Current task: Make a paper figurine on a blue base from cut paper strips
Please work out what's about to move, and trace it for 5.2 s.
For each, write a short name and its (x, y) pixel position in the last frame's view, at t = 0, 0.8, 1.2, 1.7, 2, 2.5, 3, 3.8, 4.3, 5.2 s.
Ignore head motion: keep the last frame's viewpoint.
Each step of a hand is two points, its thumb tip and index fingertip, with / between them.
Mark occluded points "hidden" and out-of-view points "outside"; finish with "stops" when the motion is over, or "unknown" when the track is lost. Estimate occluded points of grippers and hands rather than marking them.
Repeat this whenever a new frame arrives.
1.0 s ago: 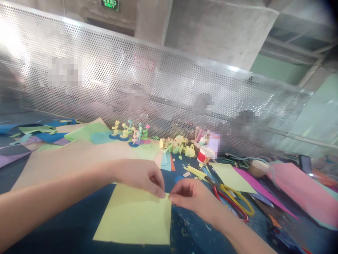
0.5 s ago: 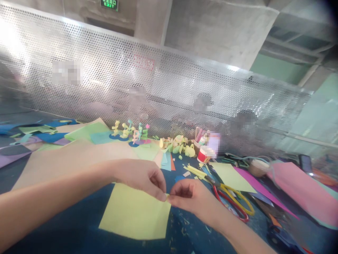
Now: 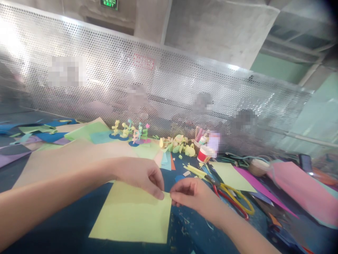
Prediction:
pale yellow paper sheet: (134, 212) (138, 215) (139, 210) (143, 207) (147, 206) (153, 209) (156, 209) (154, 219) stops
left hand: (164, 198)/(160, 199) (175, 200)/(166, 201) (171, 189)/(165, 191) (170, 188)/(166, 191) (171, 188)/(170, 189) (174, 183)/(169, 185) (175, 185)/(170, 188) (173, 186)/(171, 188) (169, 183)/(170, 187) (168, 187)/(170, 185)
right hand: (170, 196)/(170, 200) (168, 205)/(173, 202) (168, 198)/(170, 197) (169, 192)/(171, 196) (172, 191)/(175, 193) (174, 183)/(175, 190) (173, 186)/(175, 191) (173, 186)/(175, 189) (173, 185)/(175, 191) (174, 182)/(173, 190)

